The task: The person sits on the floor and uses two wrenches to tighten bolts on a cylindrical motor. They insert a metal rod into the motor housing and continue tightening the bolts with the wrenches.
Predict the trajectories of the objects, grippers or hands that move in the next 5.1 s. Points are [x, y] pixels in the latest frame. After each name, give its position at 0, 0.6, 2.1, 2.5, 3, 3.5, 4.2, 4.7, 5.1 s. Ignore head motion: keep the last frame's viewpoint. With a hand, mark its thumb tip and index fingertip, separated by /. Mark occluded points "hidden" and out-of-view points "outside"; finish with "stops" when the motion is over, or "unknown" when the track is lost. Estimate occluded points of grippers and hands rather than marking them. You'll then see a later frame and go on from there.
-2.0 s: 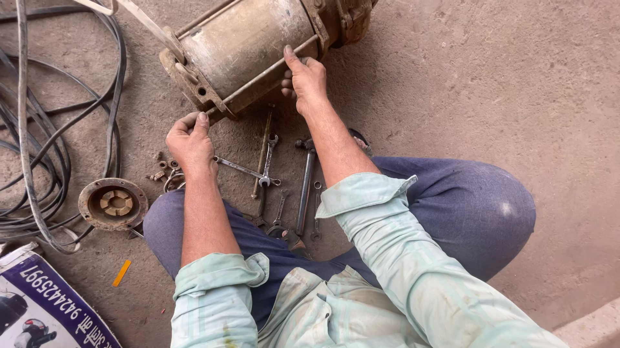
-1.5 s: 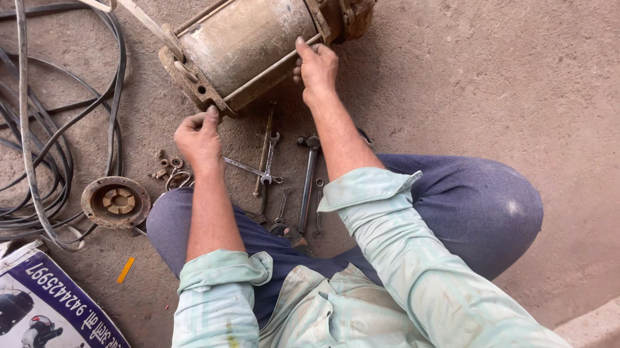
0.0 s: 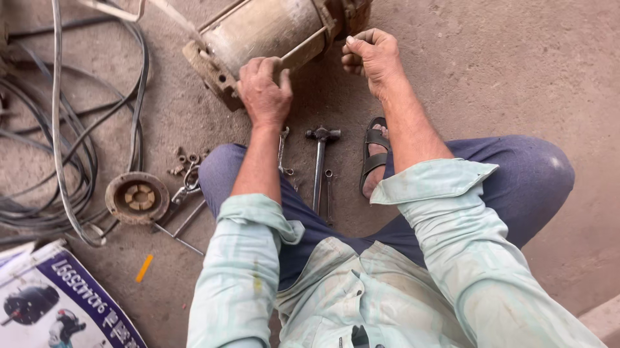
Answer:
left hand: [286, 69]/[280, 63] [268, 72]/[271, 68] [275, 72]/[274, 72] [274, 76]/[273, 74] [273, 75]/[274, 73] [273, 75]/[273, 74] [274, 71]/[273, 70] stops
right hand: [350, 38]/[353, 41] [352, 20]/[352, 24] [336, 12]/[340, 16] [333, 6]/[338, 14] outside/[341, 12] [331, 7]/[338, 17] outside/[330, 21] outside/[330, 15] [332, 2]/[330, 19]

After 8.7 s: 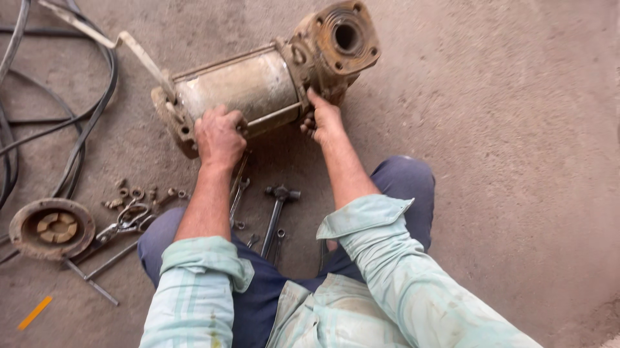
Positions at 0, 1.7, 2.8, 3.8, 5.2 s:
shiny combination wrench: [237, 199] [237, 199] [199, 176] [193, 162] [193, 165]
steel combination wrench: [278, 248] [270, 263] [291, 217] [306, 163] [333, 115]
right hand: [308, 83]/[307, 97] [275, 245]/[290, 229] [293, 221]/[306, 211] [312, 143]/[318, 145] [333, 115]/[338, 112]

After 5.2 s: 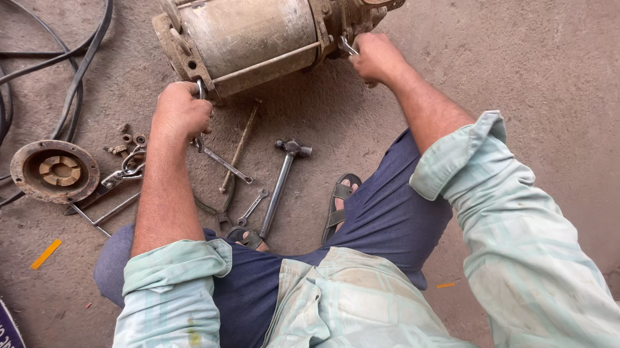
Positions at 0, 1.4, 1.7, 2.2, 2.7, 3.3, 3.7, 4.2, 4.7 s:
shiny combination wrench: [201, 106] [200, 104] [202, 103] [198, 102] [193, 102] [185, 118] [182, 103] [174, 103] [188, 104]
steel combination wrench: [356, 56] [334, 47] [334, 46] [351, 69] [348, 72] [339, 74] [338, 77] [331, 81] [349, 69]
left hand: [204, 110]/[207, 102] [211, 111]/[206, 104] [210, 108]/[204, 108] [210, 105]/[193, 94] [206, 104]/[185, 84] [191, 94]/[185, 88] [194, 94]/[180, 84] [189, 103]/[172, 89] [198, 104]/[183, 88]
right hand: [353, 61]/[359, 58] [330, 55]/[336, 43] [330, 52]/[326, 40] [329, 55]/[324, 40] [332, 56]/[336, 60] [333, 62]/[335, 53] [318, 56]/[319, 54] [317, 66]/[318, 69] [334, 60]/[336, 71]

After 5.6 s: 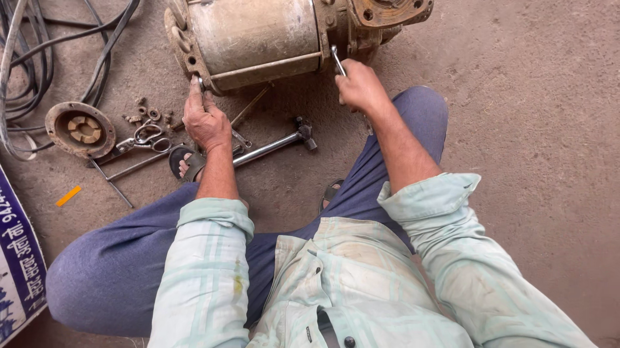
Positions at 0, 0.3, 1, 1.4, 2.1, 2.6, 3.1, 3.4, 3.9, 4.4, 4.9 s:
shiny combination wrench: [201, 91] [202, 89] [199, 90] [191, 85] [190, 107] [201, 91] [199, 91] [197, 105] [201, 91] [201, 91] [196, 103]
steel combination wrench: [351, 87] [357, 88] [335, 72] [340, 69] [336, 64] [348, 93] [350, 87] [344, 84] [349, 92] [369, 79] [338, 67]
left hand: [205, 95]/[193, 76] [204, 95]/[192, 76] [204, 97]/[190, 77] [196, 86]/[188, 77] [196, 80]/[199, 84] [208, 91]/[188, 74] [208, 99]/[191, 83] [200, 85]/[197, 80] [207, 92]/[193, 78] [208, 94]/[191, 79] [197, 82]/[201, 85]
right hand: [339, 78]/[340, 79] [337, 75]/[336, 74] [332, 74]/[339, 76] [337, 73]/[342, 71] [335, 67]/[339, 66] [329, 69]/[328, 77] [345, 76]/[351, 71] [338, 77]/[344, 71] [330, 71]/[332, 78] [359, 62]/[365, 61] [336, 74]/[342, 73]

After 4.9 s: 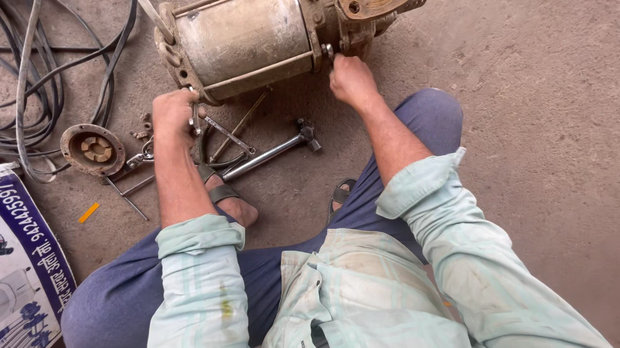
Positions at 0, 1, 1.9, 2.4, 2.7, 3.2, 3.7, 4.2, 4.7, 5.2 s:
shiny combination wrench: [195, 114] [199, 105] [202, 103] [204, 102] [210, 116] [198, 117] [218, 122] [205, 105] [200, 124] [204, 103]
steel combination wrench: [335, 64] [351, 80] [351, 85] [368, 68] [354, 48] [342, 54] [358, 82] [365, 89] [340, 59] [377, 78]
left hand: [194, 94]/[198, 96] [207, 108]/[187, 93] [211, 111]/[190, 95] [210, 104]/[191, 89] [202, 94]/[201, 92] [197, 93]/[199, 95] [206, 96]/[200, 94] [210, 106]/[195, 91] [201, 97]/[203, 97] [208, 103]/[196, 94]
right hand: [334, 70]/[341, 69] [335, 64]/[342, 69] [337, 70]/[338, 75] [356, 59]/[355, 64] [354, 55]/[363, 53] [339, 70]/[343, 63] [335, 65]/[340, 72] [354, 78]/[356, 78] [337, 71]/[340, 64] [362, 69]/[361, 77]

